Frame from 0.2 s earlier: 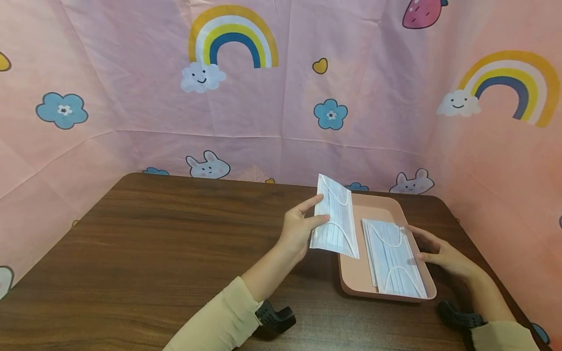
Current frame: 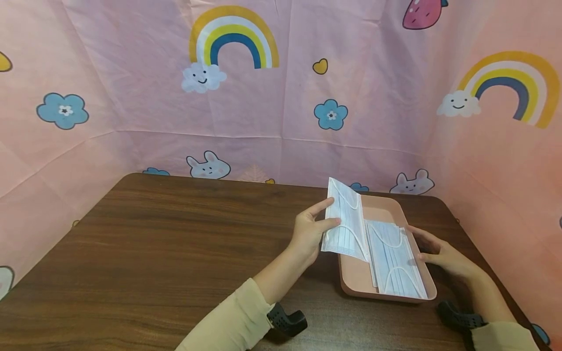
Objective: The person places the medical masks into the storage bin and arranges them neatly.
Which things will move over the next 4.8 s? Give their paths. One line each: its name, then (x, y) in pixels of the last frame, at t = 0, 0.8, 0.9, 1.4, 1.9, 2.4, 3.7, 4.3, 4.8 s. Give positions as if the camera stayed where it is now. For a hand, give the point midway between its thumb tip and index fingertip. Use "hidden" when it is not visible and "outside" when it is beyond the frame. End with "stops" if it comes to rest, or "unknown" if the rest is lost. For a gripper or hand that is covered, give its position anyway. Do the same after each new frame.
light blue medical mask: (346, 222) (375, 239) (377, 241) (389, 252) (392, 262) stops
left hand: (329, 209) (361, 227) (363, 229) (373, 238) (374, 250) (375, 255) (372, 264) (378, 264) (379, 265)

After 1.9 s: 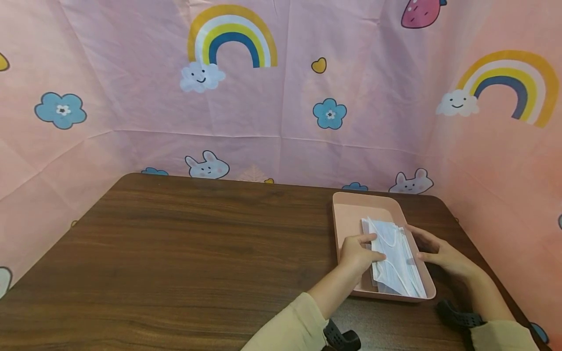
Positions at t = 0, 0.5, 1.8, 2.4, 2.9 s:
left hand: (373, 246) (374, 251) (372, 261) (377, 260) (378, 261)

